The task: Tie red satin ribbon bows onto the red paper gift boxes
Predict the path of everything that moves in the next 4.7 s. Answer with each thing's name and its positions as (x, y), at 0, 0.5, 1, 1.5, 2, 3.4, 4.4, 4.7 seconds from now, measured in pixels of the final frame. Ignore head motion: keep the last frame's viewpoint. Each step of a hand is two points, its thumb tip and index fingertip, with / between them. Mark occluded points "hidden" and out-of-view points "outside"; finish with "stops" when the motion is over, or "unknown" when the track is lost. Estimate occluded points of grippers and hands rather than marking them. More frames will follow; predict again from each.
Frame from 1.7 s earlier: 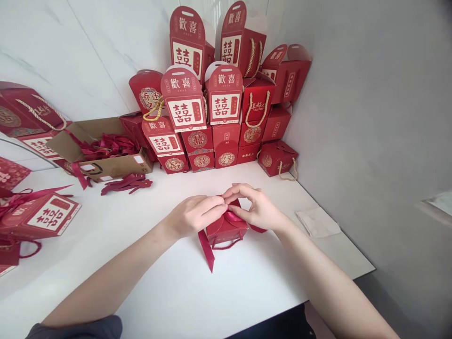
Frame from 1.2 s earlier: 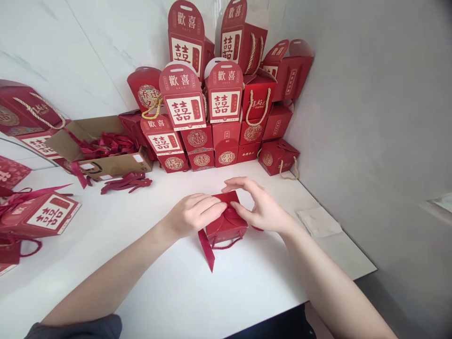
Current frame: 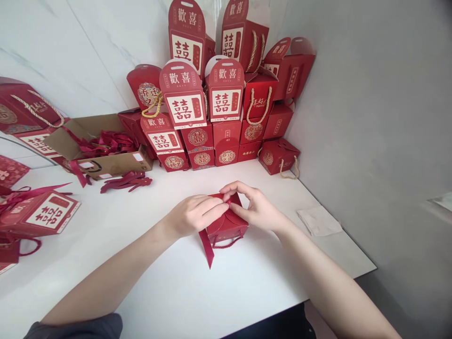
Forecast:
left hand: (222, 210)/(228, 208) (221, 210)/(227, 208) (223, 210)/(229, 208) (223, 210)/(229, 212) (222, 210)/(229, 211) (213, 219)/(202, 225) (210, 210)/(212, 216) (219, 206)/(225, 201)
right hand: (235, 204)/(225, 193) (246, 190)/(245, 172) (248, 192)/(239, 193) (231, 196)/(233, 213) (232, 195)/(241, 210) (241, 209)/(252, 213) (240, 209)/(249, 213) (247, 207)/(245, 212)

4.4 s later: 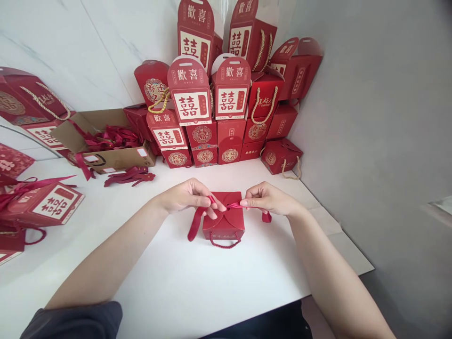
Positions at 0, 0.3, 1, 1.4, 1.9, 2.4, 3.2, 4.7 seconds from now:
red satin ribbon: (229, 206) (228, 205) (216, 209) (221, 203) (218, 206) (217, 200) (225, 204) (221, 202)
left hand: (214, 205)/(215, 211) (222, 202)/(227, 197) (226, 203)/(225, 211) (226, 200)/(217, 199) (225, 197)/(214, 198) (223, 208)/(219, 201) (218, 203)/(222, 204) (209, 201)/(199, 207)
right hand: (242, 205)/(250, 209) (249, 203)/(247, 208) (225, 203)/(224, 195) (231, 192)/(229, 198) (231, 205)/(226, 208) (230, 206)/(225, 207) (229, 203)/(229, 208) (245, 199)/(247, 202)

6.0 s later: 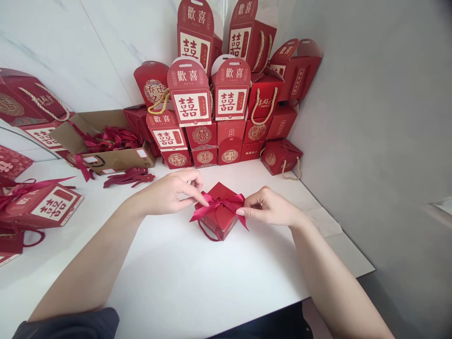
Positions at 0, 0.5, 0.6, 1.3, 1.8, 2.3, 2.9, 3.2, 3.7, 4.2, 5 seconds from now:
red gift box with red cord handle: (220, 212) (220, 212) (220, 212) (214, 212) (216, 210) (217, 210) (222, 214) (221, 212) (223, 202) stops
red satin ribbon: (220, 202) (220, 201) (219, 201) (214, 201) (216, 199) (218, 201) (222, 206) (222, 203) (226, 192) stops
left hand: (197, 197)/(210, 205) (200, 194)/(208, 194) (200, 194)/(205, 194) (205, 194)/(197, 201) (210, 192)/(191, 197) (211, 195)/(197, 202) (214, 219)/(205, 206) (211, 222)/(207, 208) (209, 207)/(213, 184) (214, 196)/(209, 205) (213, 195)/(214, 185)
right hand: (238, 213)/(253, 221) (238, 217)/(252, 227) (239, 213)/(255, 224) (236, 208)/(223, 195) (239, 196)/(246, 206) (250, 213)/(260, 224) (235, 198)/(236, 203) (234, 198)/(239, 208) (235, 197)/(241, 206) (241, 185)/(246, 199) (241, 183)/(240, 193)

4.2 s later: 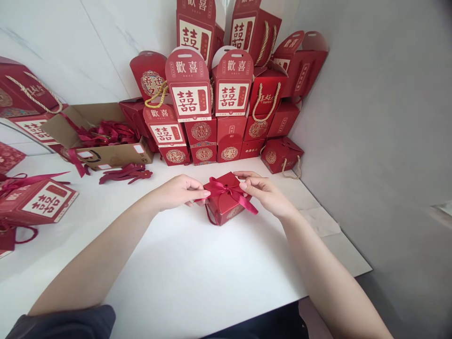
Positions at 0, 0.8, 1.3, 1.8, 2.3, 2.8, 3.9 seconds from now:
red gift box with red cord handle: (225, 200) (224, 202) (223, 202) (223, 201) (223, 201) (216, 203) (215, 202)
left hand: (212, 194)/(207, 203) (211, 193)/(213, 183) (213, 183)/(205, 193) (213, 184)/(201, 193) (215, 184)/(203, 195) (216, 188)/(200, 195) (218, 193)/(200, 195)
right hand: (241, 184)/(246, 197) (241, 181)/(240, 192) (238, 185)/(242, 198) (241, 184)/(245, 197) (237, 190)/(235, 179) (231, 206)/(226, 208) (239, 222)/(252, 222)

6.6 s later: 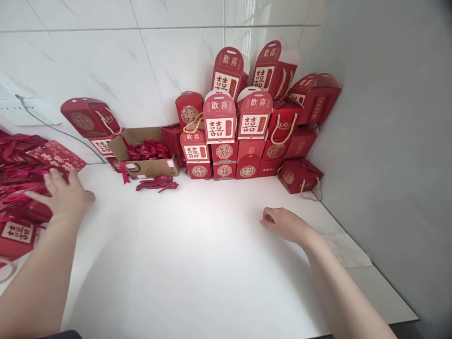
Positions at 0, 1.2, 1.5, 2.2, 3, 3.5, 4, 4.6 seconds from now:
red satin ribbon: (124, 172) hidden hidden (226, 154) (287, 188) (305, 225) (289, 264) (263, 216)
right hand: (266, 219)/(269, 225) (257, 199)/(253, 192) (258, 199)/(254, 197) (238, 182)/(233, 163) (317, 130)/(306, 134) (362, 124)/(350, 125) unknown

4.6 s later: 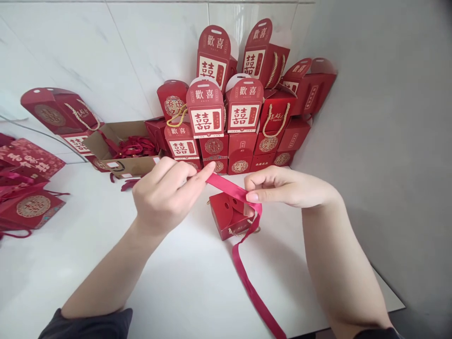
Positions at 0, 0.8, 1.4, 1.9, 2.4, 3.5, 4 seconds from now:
red gift box with gold cord handle: (230, 215) (224, 212) (223, 216) (223, 217) (222, 211) stops
red satin ribbon: (251, 221) (262, 239) (263, 240) (263, 240) (260, 231) (258, 238) (254, 225)
left hand: (205, 177)/(218, 168) (219, 222)/(223, 203) (226, 200)/(233, 199) (232, 202)/(235, 204) (217, 181)/(215, 182) (209, 194)/(210, 194) (190, 182)/(185, 189)
right hand: (244, 197)/(253, 206) (249, 198)/(264, 211) (239, 195)/(247, 208) (237, 197)/(245, 211) (224, 188)/(227, 179) (213, 189)/(217, 187) (224, 184)/(225, 181)

